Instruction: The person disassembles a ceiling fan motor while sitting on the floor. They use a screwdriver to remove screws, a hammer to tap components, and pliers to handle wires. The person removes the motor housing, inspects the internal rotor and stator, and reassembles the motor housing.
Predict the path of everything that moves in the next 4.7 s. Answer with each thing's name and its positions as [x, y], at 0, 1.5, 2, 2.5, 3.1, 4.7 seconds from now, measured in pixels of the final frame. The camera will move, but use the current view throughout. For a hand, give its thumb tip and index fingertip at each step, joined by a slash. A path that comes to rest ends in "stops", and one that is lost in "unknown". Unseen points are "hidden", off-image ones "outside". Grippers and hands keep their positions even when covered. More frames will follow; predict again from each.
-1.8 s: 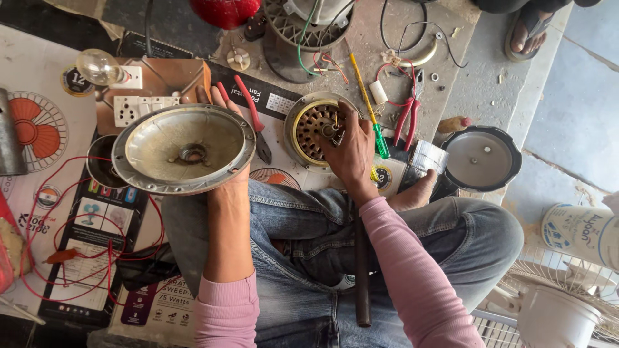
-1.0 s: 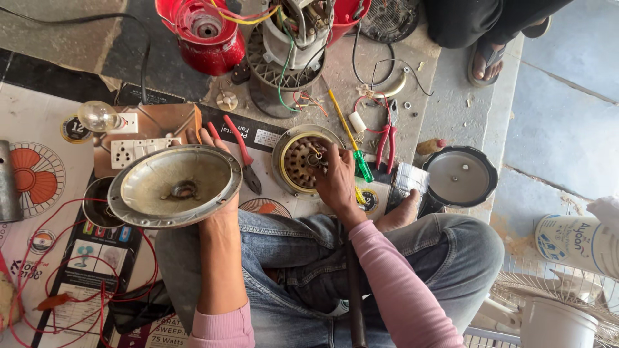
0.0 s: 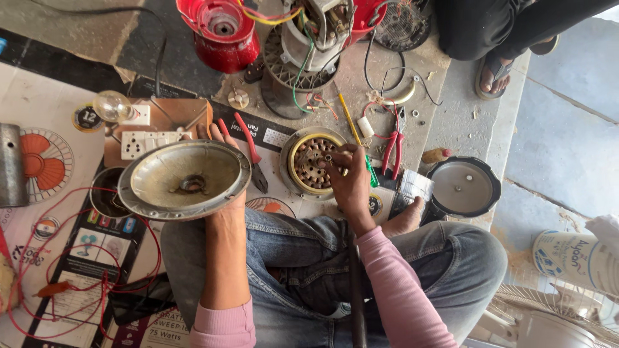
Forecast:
brown domed motor cover with metallic interior: [185, 180] [188, 179] [214, 192] [55, 301] [73, 282] hidden
gold metal ring: [320, 163] [428, 132] [231, 191] [58, 277] [80, 253] hidden
fan motor housing with copper-wound stator: [316, 163] [316, 163] [316, 163] [316, 163] [316, 163] outside
left hand: [226, 143]/[209, 126] [187, 155]/[194, 121] [210, 176]/[236, 153] [38, 282]/[67, 237] [8, 326]/[33, 264] [202, 202]/[138, 174]
right hand: [322, 164]/[343, 148] [452, 153]/[445, 113] [227, 259]/[262, 154] [166, 341]/[151, 256] [323, 180]/[339, 151] outside

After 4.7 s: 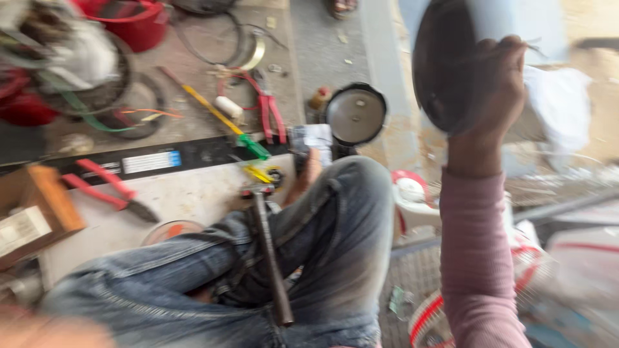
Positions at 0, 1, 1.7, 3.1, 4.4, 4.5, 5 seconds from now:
fan motor housing with copper-wound stator: [450, 66] [180, 176] [177, 175] [202, 173] stops
left hand: [26, 288]/outside [159, 216]/[161, 193] [146, 202]/[159, 181] [180, 184]/[180, 175] [177, 189]/[188, 173] [171, 189]/[184, 173] [154, 193]/[178, 172]
right hand: [480, 43]/[476, 39] [222, 185]/[220, 164] [231, 166]/[215, 152] [231, 159]/[228, 153] [234, 160]/[226, 153] [234, 161]/[226, 157] [238, 180]/[224, 153]

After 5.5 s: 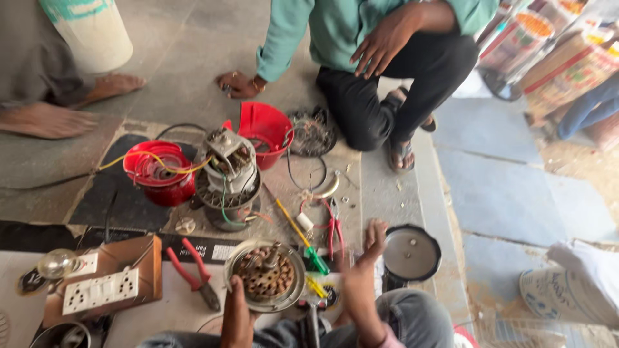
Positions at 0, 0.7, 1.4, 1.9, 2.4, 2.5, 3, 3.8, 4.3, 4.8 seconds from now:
fan motor housing with copper-wound stator: [265, 275] [258, 266] [257, 266] [257, 266] [254, 269] [252, 272] [265, 251] [258, 265] [260, 270] [262, 268]
left hand: [233, 279]/[244, 269] [226, 266]/[242, 261] [269, 267]/[266, 250] [263, 267]/[262, 254] [258, 264]/[263, 250] [259, 266]/[263, 252] [305, 247]/[287, 242] [272, 258]/[270, 245] [269, 267]/[264, 257] [267, 268]/[261, 257]
right hand: [341, 245]/[379, 220] [303, 310]/[293, 285] [264, 272]/[276, 233] [264, 270]/[275, 245] [265, 274]/[282, 240] [260, 274]/[281, 243] [289, 277]/[293, 250] [325, 240]/[323, 225] [426, 212]/[370, 195] [392, 208]/[362, 202]

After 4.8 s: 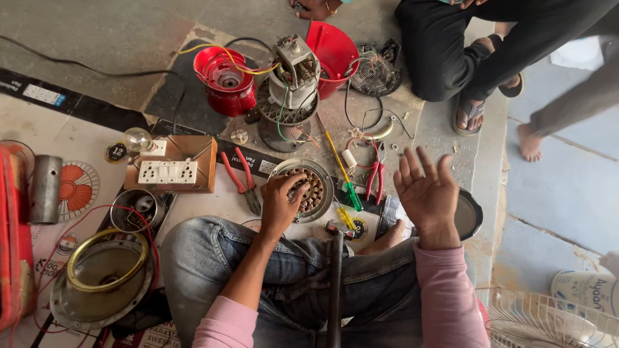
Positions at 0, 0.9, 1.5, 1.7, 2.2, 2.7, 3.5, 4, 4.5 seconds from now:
gold metal ring: [107, 260] [107, 260] [107, 260] [107, 260] [107, 260] [106, 258] [96, 243] [287, 194] [322, 188]
left hand: [308, 187]/[304, 176] [302, 169]/[306, 163] [140, 173]/[150, 168] [92, 180]/[101, 172] [7, 281]/[3, 272] [51, 262]/[42, 260] [78, 236]/[65, 220] [300, 240]/[314, 221] [287, 199]/[274, 188]
right hand: [449, 155]/[416, 145] [421, 160]/[413, 156] [363, 191]/[366, 176] [365, 190]/[368, 175] [369, 193]/[365, 171] [375, 171]/[390, 146] [390, 168]/[382, 161] [363, 178]/[340, 175] [341, 175]/[334, 170]

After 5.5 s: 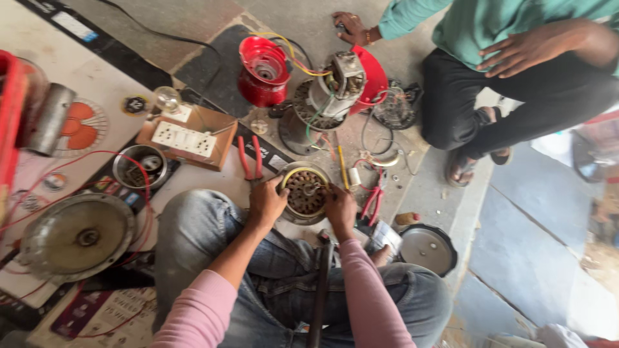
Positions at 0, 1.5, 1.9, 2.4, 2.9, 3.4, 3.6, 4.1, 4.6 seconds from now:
brown domed motor cover with metallic interior: [79, 237] [79, 237] [82, 237] [43, 229] [268, 194] [383, 207] [358, 198] [328, 190] [308, 188]
left hand: [289, 187]/[282, 173] [31, 220]/outside [54, 242]/[16, 264] [27, 204]/[3, 220] [218, 178]/[225, 166] [321, 190]/[323, 180] [323, 186]/[323, 182] [320, 187]/[319, 181] [310, 178]/[312, 163]
right hand: [325, 188]/[331, 180] [378, 182]/[373, 176] [369, 207]/[367, 197] [296, 240]/[296, 225] [290, 244]/[278, 226] [373, 215]/[363, 207] [350, 208]/[341, 206] [330, 190]/[318, 192] [334, 189]/[313, 182]

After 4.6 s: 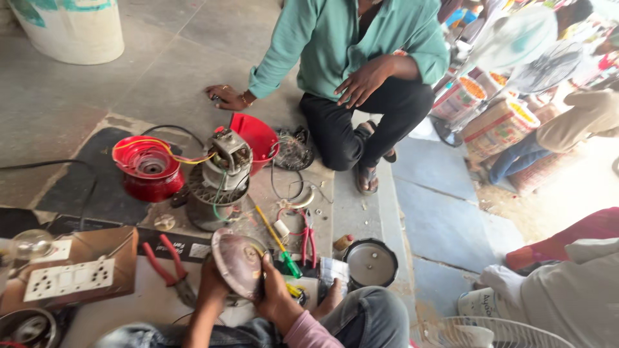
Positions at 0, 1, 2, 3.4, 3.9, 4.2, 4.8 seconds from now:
brown domed motor cover with metallic interior: [239, 264] [241, 269] [238, 264] [244, 265] [240, 266] [238, 271] [251, 269]
fan motor housing with copper-wound stator: [253, 253] hidden hidden hidden [240, 239] [237, 244] hidden
left hand: [237, 254]/[233, 238] [234, 260]/[202, 247] [227, 248]/[209, 253] [230, 258]/[219, 258] [194, 262]/[207, 251] [188, 268]/[207, 249] [237, 260]/[227, 246]
right hand: [266, 252]/[242, 254] [248, 263]/[267, 248] [259, 254]/[267, 240] [261, 257]/[268, 237] [260, 271]/[268, 239] [264, 278]/[268, 241] [270, 250]/[275, 243]

